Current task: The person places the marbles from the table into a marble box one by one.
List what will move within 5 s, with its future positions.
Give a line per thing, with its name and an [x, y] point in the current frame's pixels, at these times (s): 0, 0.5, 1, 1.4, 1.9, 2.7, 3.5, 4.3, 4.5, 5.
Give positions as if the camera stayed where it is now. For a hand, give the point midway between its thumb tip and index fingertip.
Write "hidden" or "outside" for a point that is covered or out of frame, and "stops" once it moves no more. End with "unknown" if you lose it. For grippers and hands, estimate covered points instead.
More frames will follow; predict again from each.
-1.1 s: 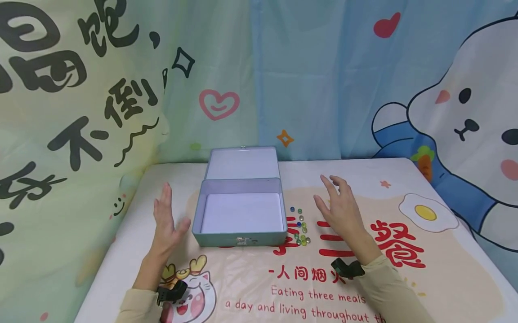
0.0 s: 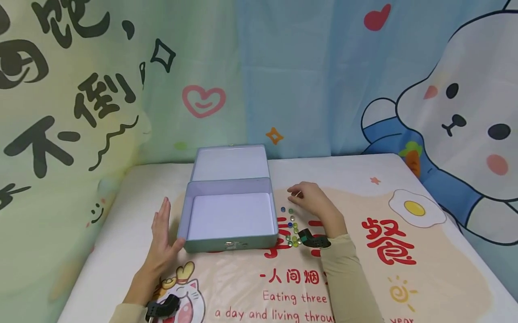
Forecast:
green glass marble: [291, 211] [291, 211] [290, 212] [291, 212] [291, 211] [289, 208] [284, 198] [280, 194] [280, 193] [265, 196]
left hand: [186, 219] [188, 220] [189, 220] [190, 220] [192, 220] [192, 220] [195, 219] stops
right hand: [294, 195] [294, 204] [293, 210] [293, 210] [293, 209] [293, 205] [289, 197] [283, 192] [283, 192] [270, 196]

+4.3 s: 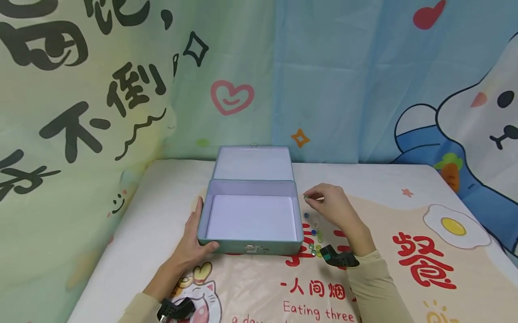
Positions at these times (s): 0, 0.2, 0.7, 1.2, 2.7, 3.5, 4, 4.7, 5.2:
green glass marble: [307, 198] [306, 197] [291, 200] [282, 206] [262, 224] [262, 226] [262, 225] [270, 227] [270, 227]
right hand: [310, 197] [310, 196] [296, 200] [286, 206] [269, 224] [269, 225] [268, 223] [271, 210] [281, 202]

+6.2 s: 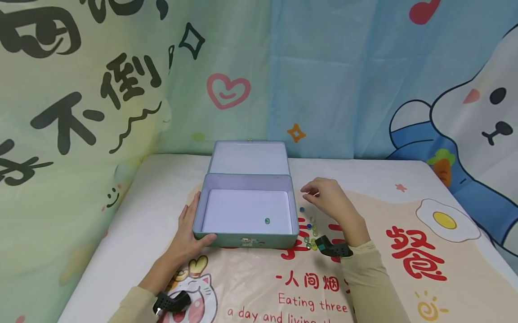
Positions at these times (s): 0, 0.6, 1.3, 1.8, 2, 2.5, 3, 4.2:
right hand: [307, 193] [306, 204] [305, 208] [304, 208] [304, 209] [304, 209] [305, 209] [307, 205]

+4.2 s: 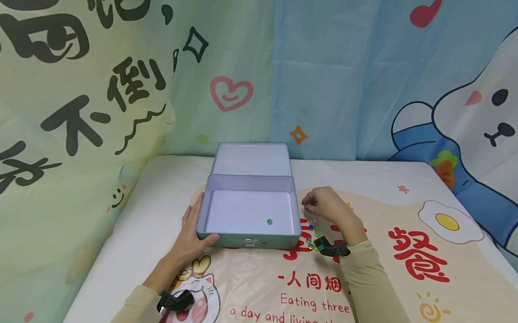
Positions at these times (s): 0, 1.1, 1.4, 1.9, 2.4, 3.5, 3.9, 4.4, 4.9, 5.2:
blue glass marble: [305, 206] [304, 200] [303, 199] [298, 196] [278, 195] [253, 202] [252, 204] stops
right hand: [309, 205] [308, 200] [307, 199] [302, 197] [284, 196] [261, 200] [258, 203] stops

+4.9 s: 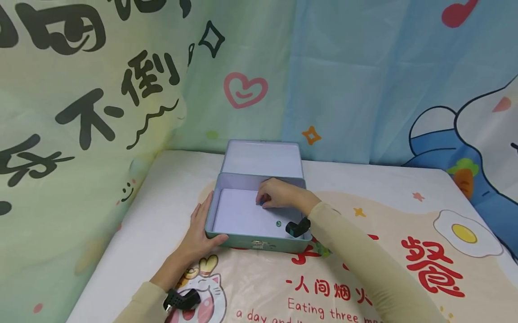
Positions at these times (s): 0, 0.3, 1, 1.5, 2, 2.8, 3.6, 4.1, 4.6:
right hand: [266, 204] [266, 201] [295, 193] [329, 194] [330, 202] [328, 217] [327, 220] stops

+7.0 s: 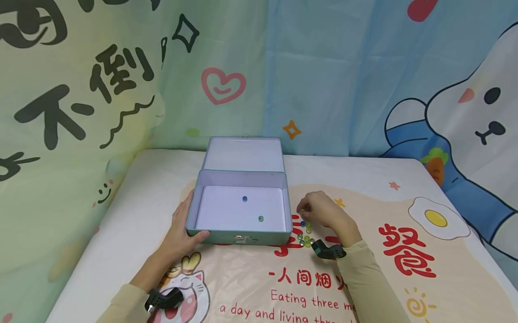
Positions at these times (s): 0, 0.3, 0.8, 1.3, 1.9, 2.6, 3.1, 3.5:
clear whitish glass marble: [299, 212] [300, 211] [299, 208] [298, 205] [297, 203] [295, 199] stops
right hand: [304, 212] [304, 210] [304, 208] [304, 207] [302, 203] [300, 200] [298, 201] [296, 202]

